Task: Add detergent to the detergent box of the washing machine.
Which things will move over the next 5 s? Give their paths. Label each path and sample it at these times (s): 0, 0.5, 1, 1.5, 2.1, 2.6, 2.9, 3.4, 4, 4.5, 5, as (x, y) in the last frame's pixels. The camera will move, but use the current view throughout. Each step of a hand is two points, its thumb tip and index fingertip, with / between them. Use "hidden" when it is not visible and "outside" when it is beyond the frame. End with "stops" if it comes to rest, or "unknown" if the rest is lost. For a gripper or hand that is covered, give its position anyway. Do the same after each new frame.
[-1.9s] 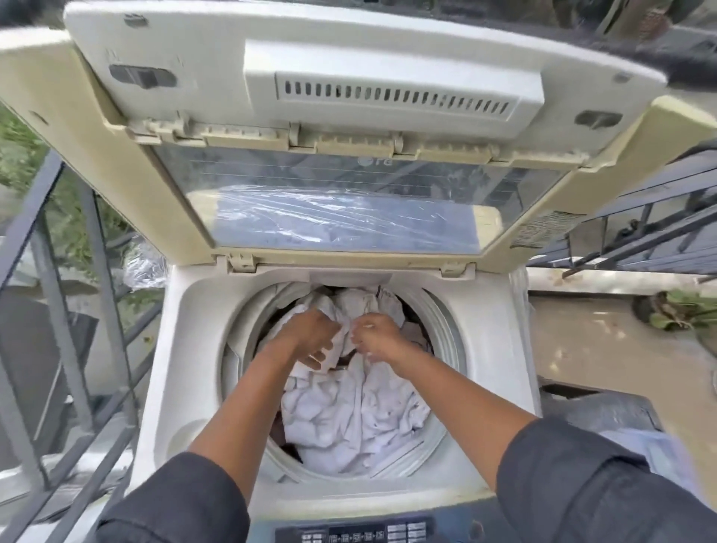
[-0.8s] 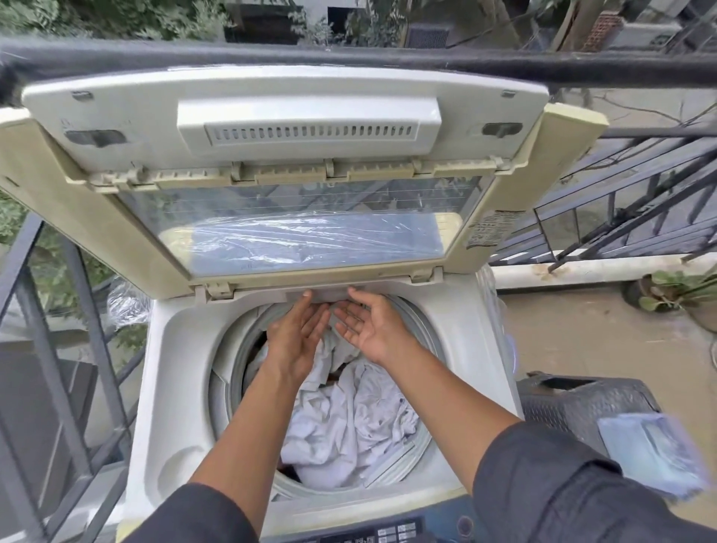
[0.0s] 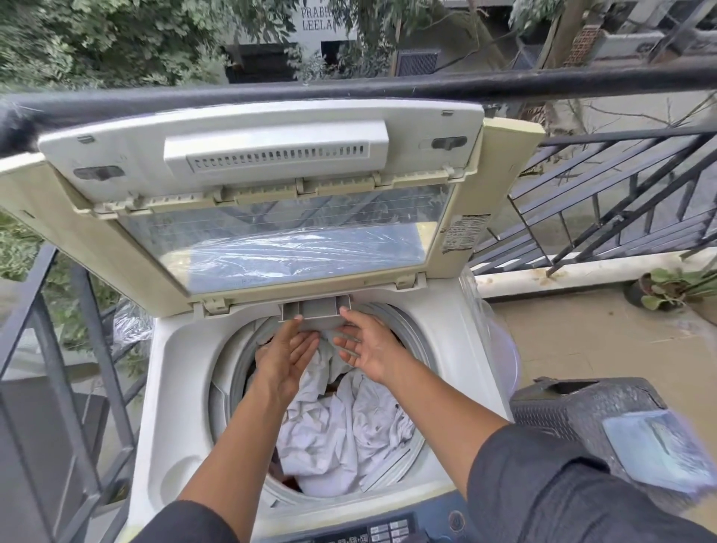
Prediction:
clear plastic detergent tub: (659, 450) (659, 450) (659, 450) (659, 450) (659, 450) (657, 442) (644, 442) (644, 441) (667, 371) (554, 325) (365, 367)
small green scoop: hidden hidden hidden hidden hidden (646, 435) (646, 435) (657, 439) (671, 371) (549, 349) (351, 413)
left hand: (305, 319)/(308, 324) (307, 334)/(312, 339) (315, 356)/(323, 360) (423, 359)/(429, 356) (655, 401)/(653, 395) (703, 439)/(659, 419) (699, 435)/(653, 407) (698, 415)/(697, 428) (714, 348)/(710, 355) (601, 346)/(552, 316) (352, 434)/(333, 384)
right hand: (336, 311)/(338, 318) (339, 325)/(343, 330) (353, 337)/(354, 336) (473, 355)/(473, 337) (677, 441)/(691, 414) (699, 474)/outside (671, 467)/outside (674, 470)/outside outside (643, 416)/(682, 300) (396, 412)/(387, 406)

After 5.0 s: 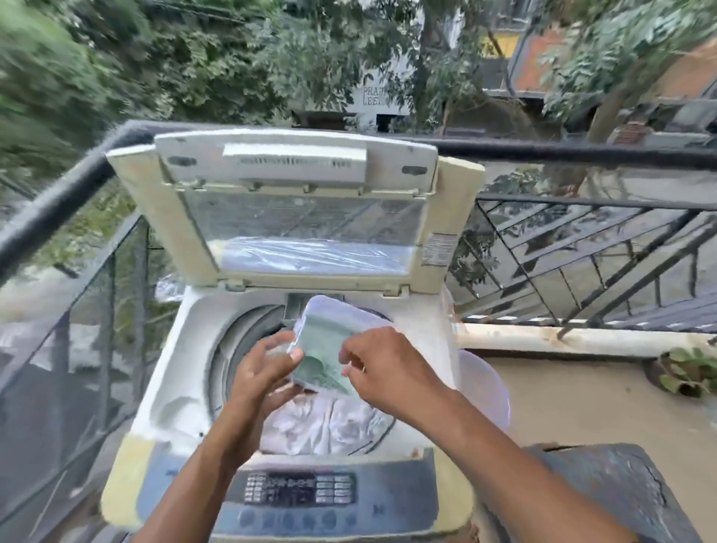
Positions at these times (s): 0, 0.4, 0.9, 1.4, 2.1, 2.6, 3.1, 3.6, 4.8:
clear plastic detergent tub: (336, 345) (293, 352) (277, 359) (276, 369) (272, 364) (268, 364) (272, 360) (272, 355) (275, 361)
small green scoop: (314, 368) (278, 377) (277, 384) (275, 349) (280, 396) (278, 390) (283, 365) (306, 303) (309, 304)
left hand: (302, 355)/(302, 336) (244, 370)/(244, 351) (239, 369)/(241, 353) (235, 354)/(239, 346) (237, 351)/(230, 340) (228, 351)/(217, 341) (221, 349)/(221, 354) (223, 345)/(227, 354) (231, 347)/(227, 356)
right hand: (346, 365)/(340, 361) (298, 383)/(292, 382) (277, 374)/(280, 373) (304, 350)/(289, 350) (303, 390)/(290, 394) (274, 390)/(277, 386) (306, 361)/(308, 356) (324, 307)/(326, 304) (317, 300)/(314, 297)

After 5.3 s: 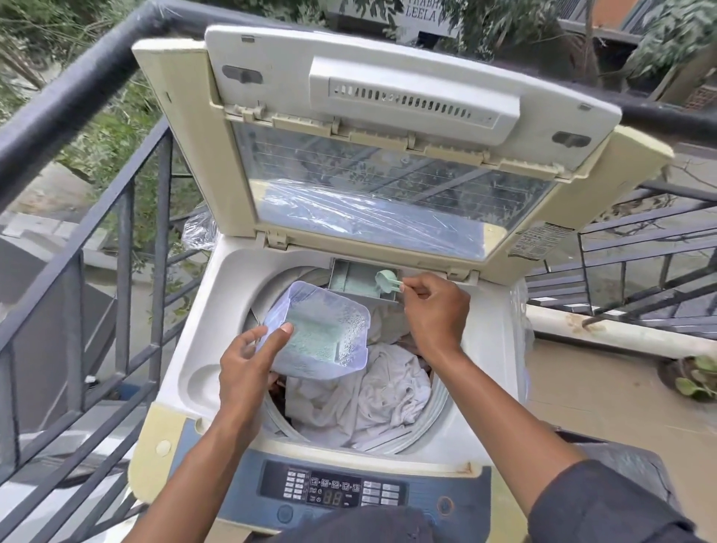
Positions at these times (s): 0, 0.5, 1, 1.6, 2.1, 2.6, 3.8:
clear plastic detergent tub: (317, 333) (319, 333) (317, 332) (320, 349) (320, 359) (318, 354) (314, 331)
small green scoop: (389, 281) (397, 280) (379, 277) (336, 338) (333, 363) (333, 390) (374, 275)
left hand: (287, 328)/(272, 327) (289, 330)/(274, 328) (285, 328)/(273, 329) (296, 338)/(283, 329) (298, 344)/(284, 332) (302, 348)/(285, 337) (281, 326)/(269, 328)
right hand: (406, 288)/(401, 282) (415, 292)/(408, 289) (408, 297)/(394, 292) (356, 343)/(351, 343) (360, 365)/(349, 369) (340, 383)/(331, 384) (396, 275)/(396, 272)

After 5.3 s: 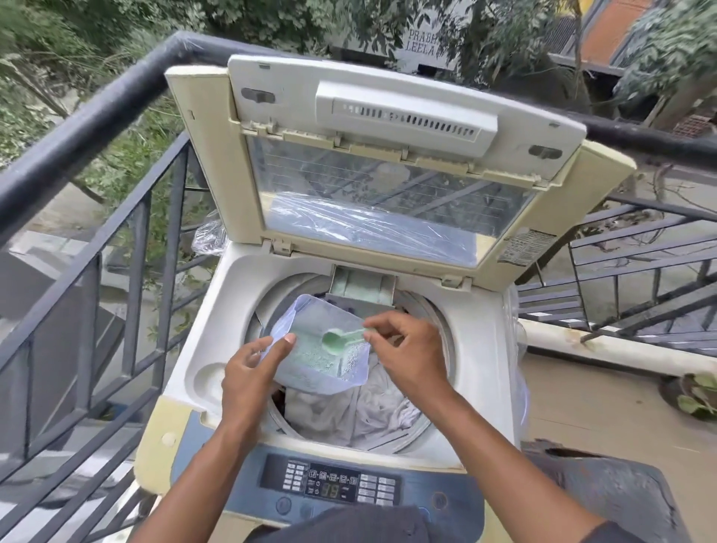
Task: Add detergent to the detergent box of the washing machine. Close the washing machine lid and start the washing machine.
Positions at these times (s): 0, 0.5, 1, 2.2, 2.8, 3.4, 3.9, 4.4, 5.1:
clear plastic detergent tub: (319, 346) (341, 347) (436, 348) (710, 529) outside outside (671, 537) stops
small green scoop: (341, 339) (356, 379) (436, 388) outside outside outside outside outside hidden
left hand: (289, 336)/(278, 340) (305, 347)/(300, 343) (419, 362)/(398, 336) outside/(715, 500) outside/(663, 514) (683, 525)/(665, 499) (692, 481)/(690, 474) (542, 388)/(557, 389) (342, 317)/(347, 318)
right hand: (365, 334)/(363, 327) (391, 348)/(394, 329) (480, 356)/(496, 338) outside outside outside outside (591, 402)/(583, 391) (395, 330)/(392, 322)

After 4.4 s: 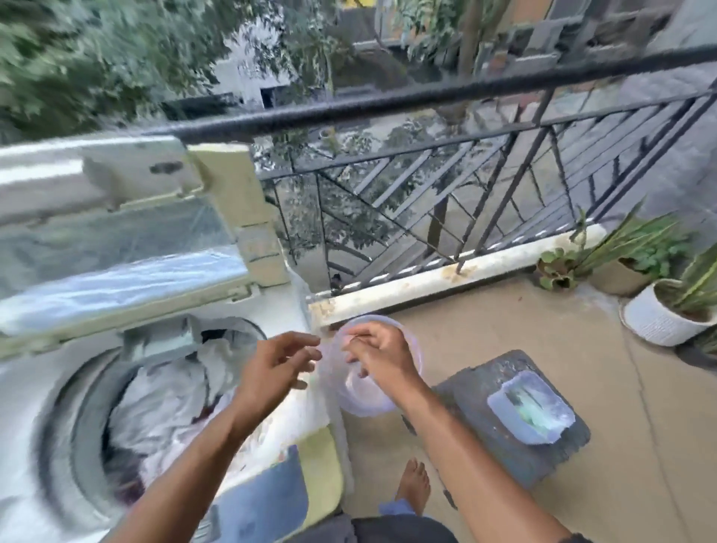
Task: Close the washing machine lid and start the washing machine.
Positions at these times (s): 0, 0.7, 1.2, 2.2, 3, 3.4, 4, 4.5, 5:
grey detergent drawer: (162, 341) (162, 341) (160, 342) (157, 333) (140, 336) (140, 336) (140, 336) (140, 336) hidden
folding washing machine lid: (112, 260) (112, 260) (112, 260) (112, 260) (112, 260) (112, 260) (102, 255) (85, 286) (76, 350)
left hand: (308, 354)/(319, 348) (117, 387)/(130, 384) (129, 373)/(141, 368) (127, 344)/(143, 351) (129, 347)/(137, 348) (47, 333)/(55, 314) outside outside outside
right hand: (350, 344)/(344, 337) (185, 369)/(182, 363) (188, 359)/(191, 355) (183, 330)/(194, 331) (166, 324)/(172, 334) (84, 316)/(104, 314) outside outside/(9, 208) outside/(44, 377)

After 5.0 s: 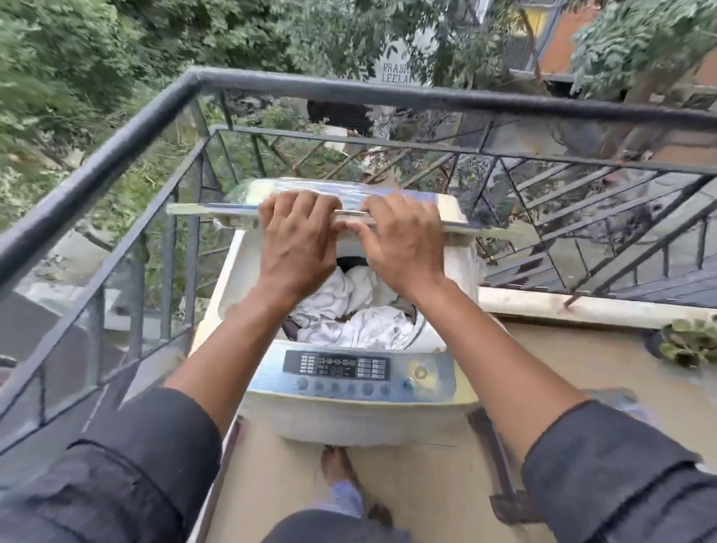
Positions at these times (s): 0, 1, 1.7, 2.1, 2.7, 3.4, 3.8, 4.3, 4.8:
folding washing machine lid: (350, 213) (344, 267) stops
left hand: (333, 222)/(331, 209) (321, 345)/(327, 331) (336, 322)/(369, 354) stops
right hand: (353, 221)/(370, 210) (352, 352)/(354, 340) (382, 394)/(393, 363) (411, 423)/(425, 378) (414, 441)/(425, 371) (413, 433)/(426, 370) (413, 439)/(424, 371) (420, 443)/(425, 370) (396, 438)/(406, 375)

